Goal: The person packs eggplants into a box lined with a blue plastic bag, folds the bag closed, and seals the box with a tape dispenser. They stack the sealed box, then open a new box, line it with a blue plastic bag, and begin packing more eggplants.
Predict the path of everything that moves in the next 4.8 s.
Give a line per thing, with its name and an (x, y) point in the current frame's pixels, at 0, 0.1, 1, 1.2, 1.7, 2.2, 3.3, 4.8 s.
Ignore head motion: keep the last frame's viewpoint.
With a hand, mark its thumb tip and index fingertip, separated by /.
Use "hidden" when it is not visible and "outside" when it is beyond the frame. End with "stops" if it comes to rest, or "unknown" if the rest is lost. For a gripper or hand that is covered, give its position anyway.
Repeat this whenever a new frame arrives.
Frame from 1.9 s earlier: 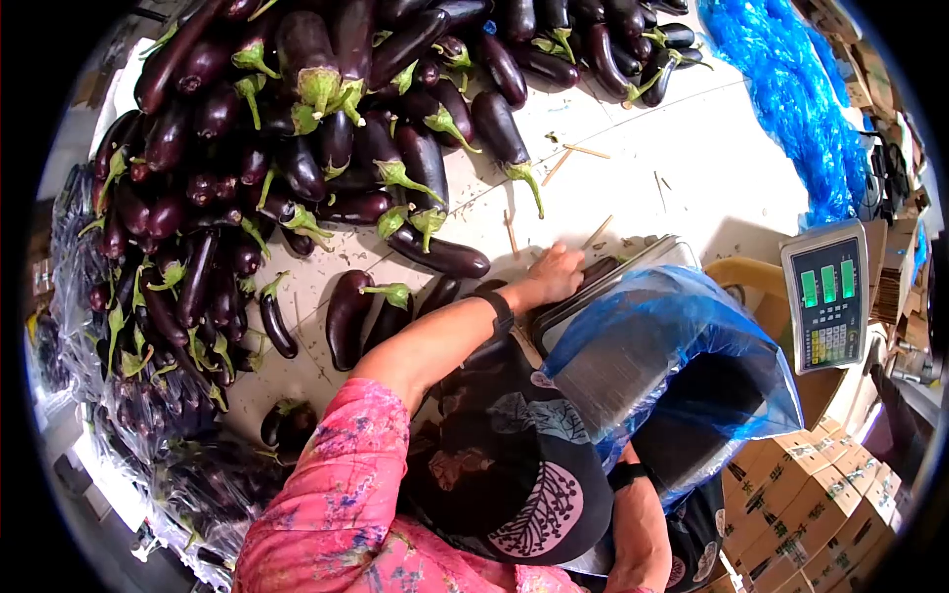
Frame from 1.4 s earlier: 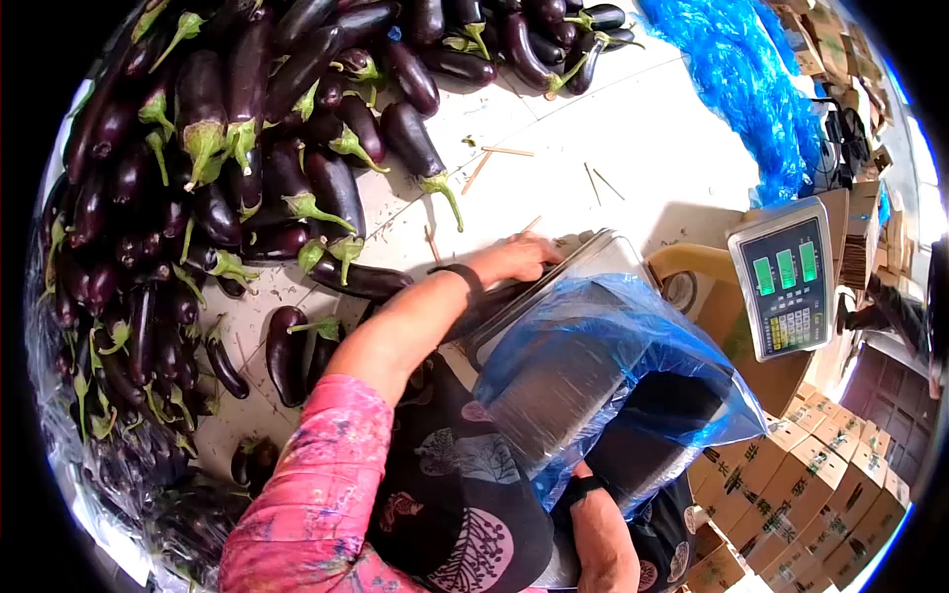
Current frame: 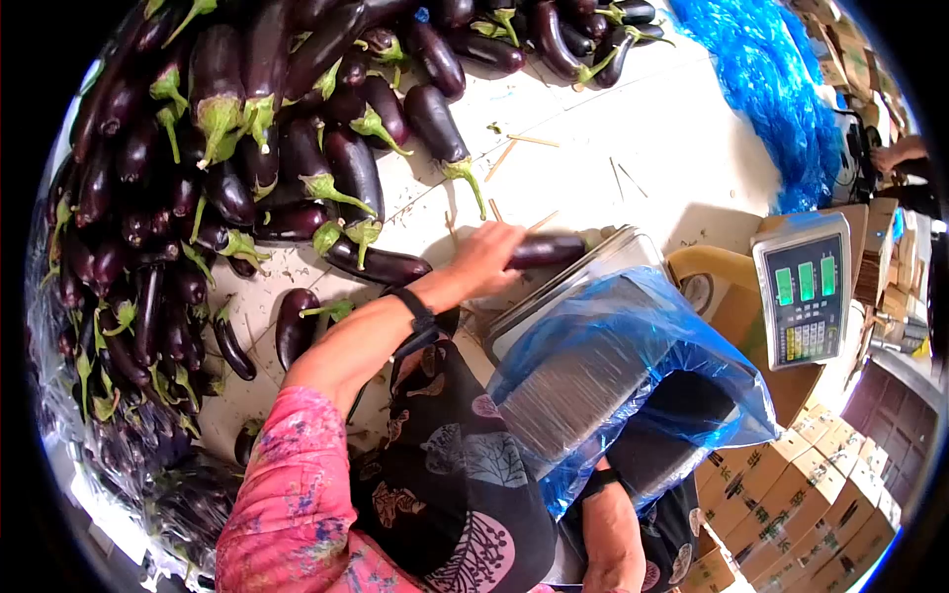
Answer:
purple eggplant with green stem: (540, 251) (509, 230) (642, 507) (645, 458) hidden hidden hidden hidden
purple eggplant with green stem: (437, 126) (437, 126) (437, 126) (437, 126) (450, 133) (750, 472) hidden hidden
plump purple eggplant with bent stem: (354, 178) (354, 178) (354, 178) (354, 178) (354, 178) (354, 178) (390, 198) (693, 476)
left hand: (515, 272)/(524, 228) (496, 261)/(488, 235) (608, 450)/(677, 400) (467, 214)/(443, 178) (458, 162)/(459, 165) (653, 506)/(720, 400) (398, 223)/(398, 221) (572, 398)/(584, 397)
right hand: (574, 422)/(567, 410) (576, 418)/(570, 405) (654, 540)/(636, 479) (661, 439)/(647, 421) (586, 345)/(594, 333) (738, 494)/(744, 394) (607, 343)/(634, 330) (699, 471)/(716, 416)

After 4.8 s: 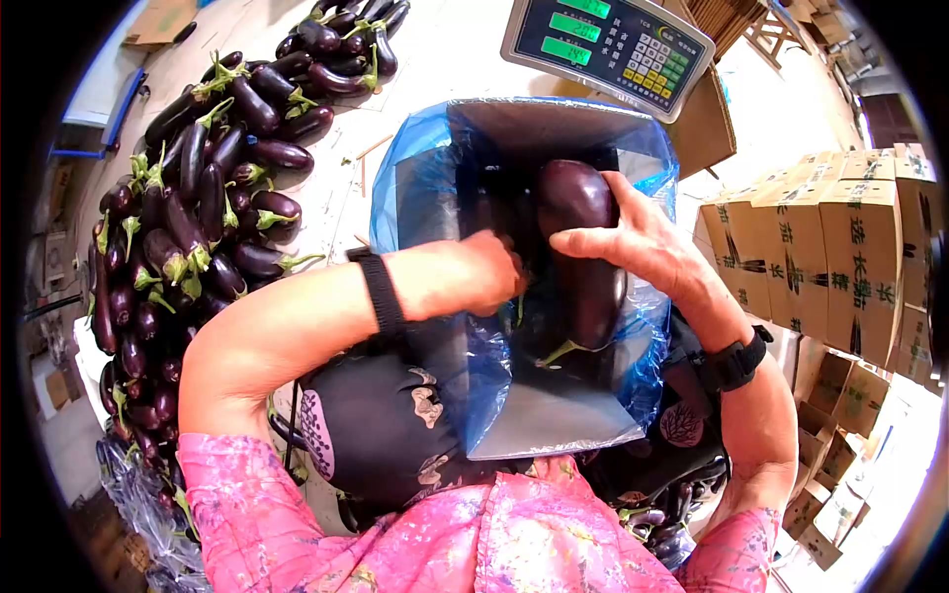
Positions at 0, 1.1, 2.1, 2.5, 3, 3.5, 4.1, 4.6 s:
plump purple eggplant with bent stem: (583, 252) (571, 242) (513, 306) (506, 293) (520, 265) (516, 279) (277, 247) (318, 247)
left hand: (495, 287)/(512, 280) (514, 301)/(522, 254) (519, 235)/(551, 188) (322, 238)/(332, 222) (320, 326)/(317, 313) (312, 279)/(307, 262) (263, 234)/(261, 201) (305, 219)/(298, 221)
right hand: (564, 238)/(587, 190) (548, 229)/(600, 173) (497, 322)/(526, 302) (482, 307)/(507, 276) (483, 311)/(507, 277) (493, 321)/(519, 277) (332, 309)/(329, 250) (356, 290)/(344, 268)

